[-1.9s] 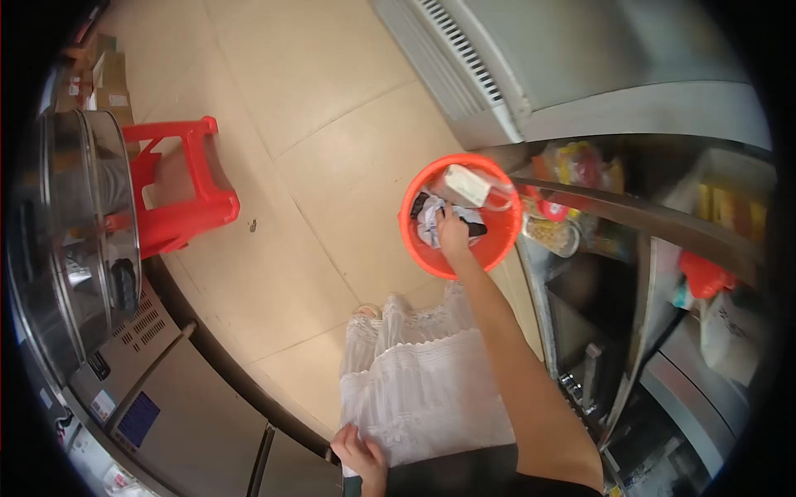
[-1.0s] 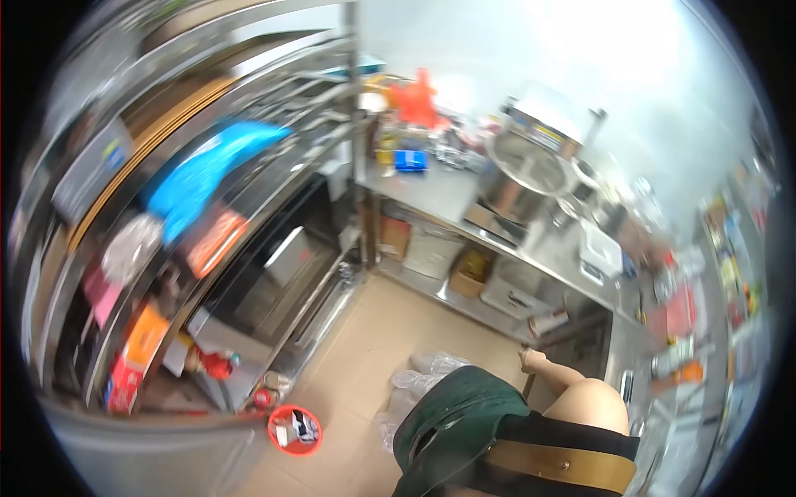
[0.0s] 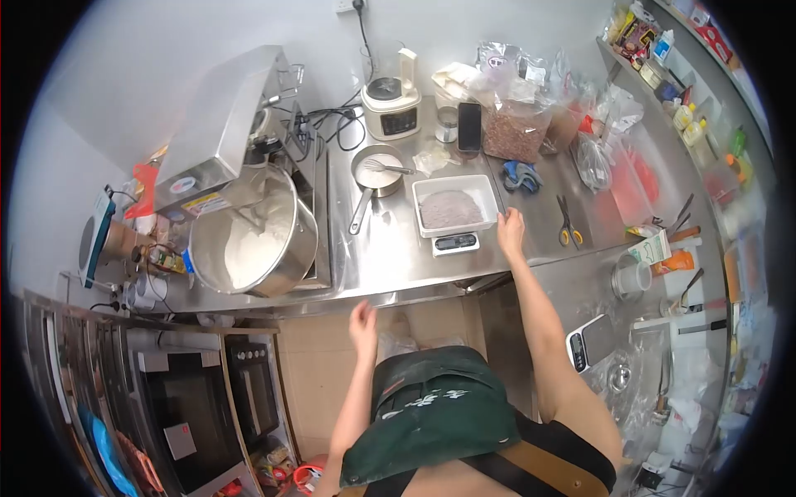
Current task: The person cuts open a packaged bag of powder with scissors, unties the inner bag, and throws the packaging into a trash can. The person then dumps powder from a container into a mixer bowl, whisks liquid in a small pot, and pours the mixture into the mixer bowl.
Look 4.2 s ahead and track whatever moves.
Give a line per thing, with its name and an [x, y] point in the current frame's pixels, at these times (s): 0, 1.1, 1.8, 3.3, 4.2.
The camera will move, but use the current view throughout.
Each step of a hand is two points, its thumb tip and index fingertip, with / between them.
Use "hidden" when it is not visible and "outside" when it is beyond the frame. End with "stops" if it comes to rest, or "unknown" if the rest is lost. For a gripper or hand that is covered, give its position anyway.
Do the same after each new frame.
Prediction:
white rectangular plastic container: [455, 204] [445, 224] [325, 270] [289, 264] [323, 297]
left hand: [373, 310]/[366, 303] [396, 259]/[404, 252] [216, 303]/[256, 315] [177, 273]/[189, 292] [178, 295]/[195, 301]
right hand: [502, 215]/[509, 209] [516, 193]/[507, 162] [322, 204]/[356, 164] [242, 196]/[270, 182] [242, 209]/[269, 191]

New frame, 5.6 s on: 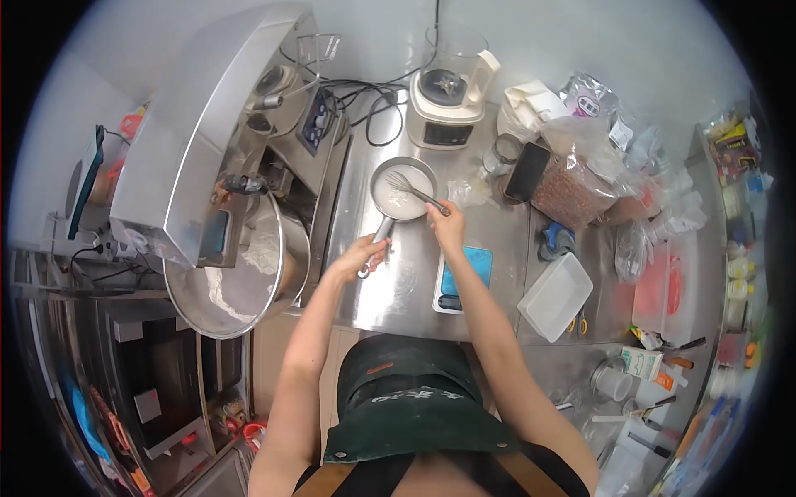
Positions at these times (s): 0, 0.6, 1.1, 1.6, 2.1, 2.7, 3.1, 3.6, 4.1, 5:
small steel saucepan: [403, 189] [389, 260] [383, 281] [379, 282] [378, 283] [377, 284] [377, 284] [377, 284] [361, 314] [172, 376]
small metal whisk: [415, 193] [390, 292] [393, 288] [390, 320] [392, 289] [386, 316] [384, 312] [391, 293] [392, 302] [177, 354]
left hand: [387, 241]/[389, 244] [382, 325]/[384, 322] [385, 342]/[387, 342] [382, 343]/[383, 339] [382, 342]/[383, 337] [382, 343]/[383, 336] [383, 343]/[384, 335] [380, 339]/[384, 332] [371, 377]/[376, 372] [202, 418]/[212, 410]
right hand: [427, 206]/[435, 202] [409, 306]/[406, 300] [403, 305]/[401, 302] [392, 330]/[395, 327] [392, 311]/[394, 307] [395, 322]/[395, 317] [387, 317]/[384, 312] [393, 303]/[393, 299] [416, 306]/[410, 299] [179, 367]/[179, 350]

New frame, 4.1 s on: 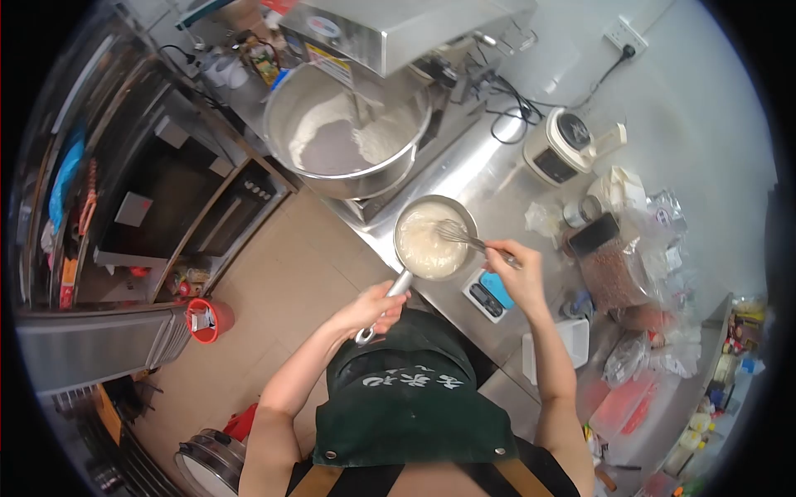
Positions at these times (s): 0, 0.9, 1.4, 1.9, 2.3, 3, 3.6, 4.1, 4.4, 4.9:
small steel saucepan: [435, 237] [244, 150] [242, 142] [247, 134] [248, 123] [259, 108] [271, 106] [287, 105] [291, 107] [283, 114]
small metal whisk: [473, 241] [290, 125] [249, 132] [277, 132] [309, 111] [401, 151] [407, 152] [409, 154] [408, 157] [397, 162]
left hand: [405, 297]/[408, 298] [229, 215]/[245, 217] [227, 213]/[244, 209] [221, 204]/[239, 200] [213, 179]/[227, 182] [221, 157]/[230, 162] [229, 162]/[235, 167] [248, 176]/[247, 185] [251, 185]/[248, 194] [259, 209]/[250, 190]
right hand: [491, 255]/[487, 249] [281, 137]/[290, 127] [255, 130]/[262, 127] [275, 132]/[289, 128] [340, 112]/[333, 109] [420, 163]/[416, 157] [427, 163]/[421, 157] [430, 165]/[423, 158] [428, 168]/[422, 161] [411, 180]/[411, 166]

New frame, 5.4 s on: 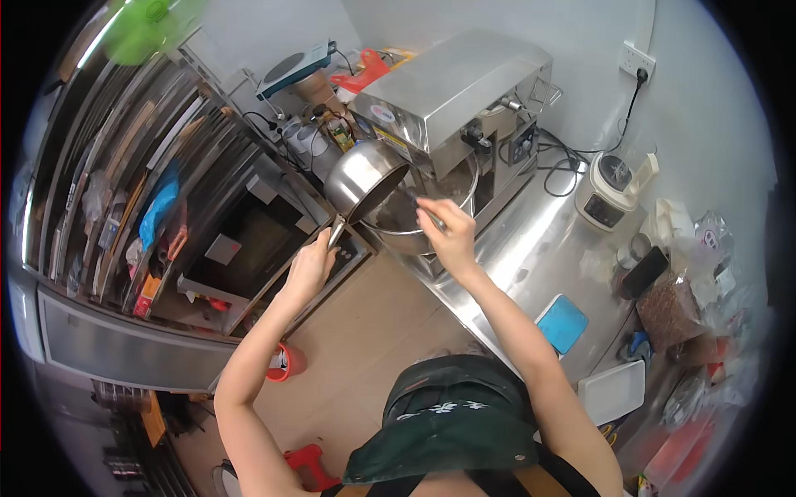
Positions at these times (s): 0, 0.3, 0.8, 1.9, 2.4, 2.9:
small metal whisk: [415, 199] [400, 199] [394, 195] [403, 196] [397, 194] [395, 195]
right hand: [421, 209]/[422, 198] [399, 200]/[396, 196] [397, 196]/[396, 190] [405, 201]/[403, 197] [400, 197]/[398, 192] [400, 197]/[397, 192]

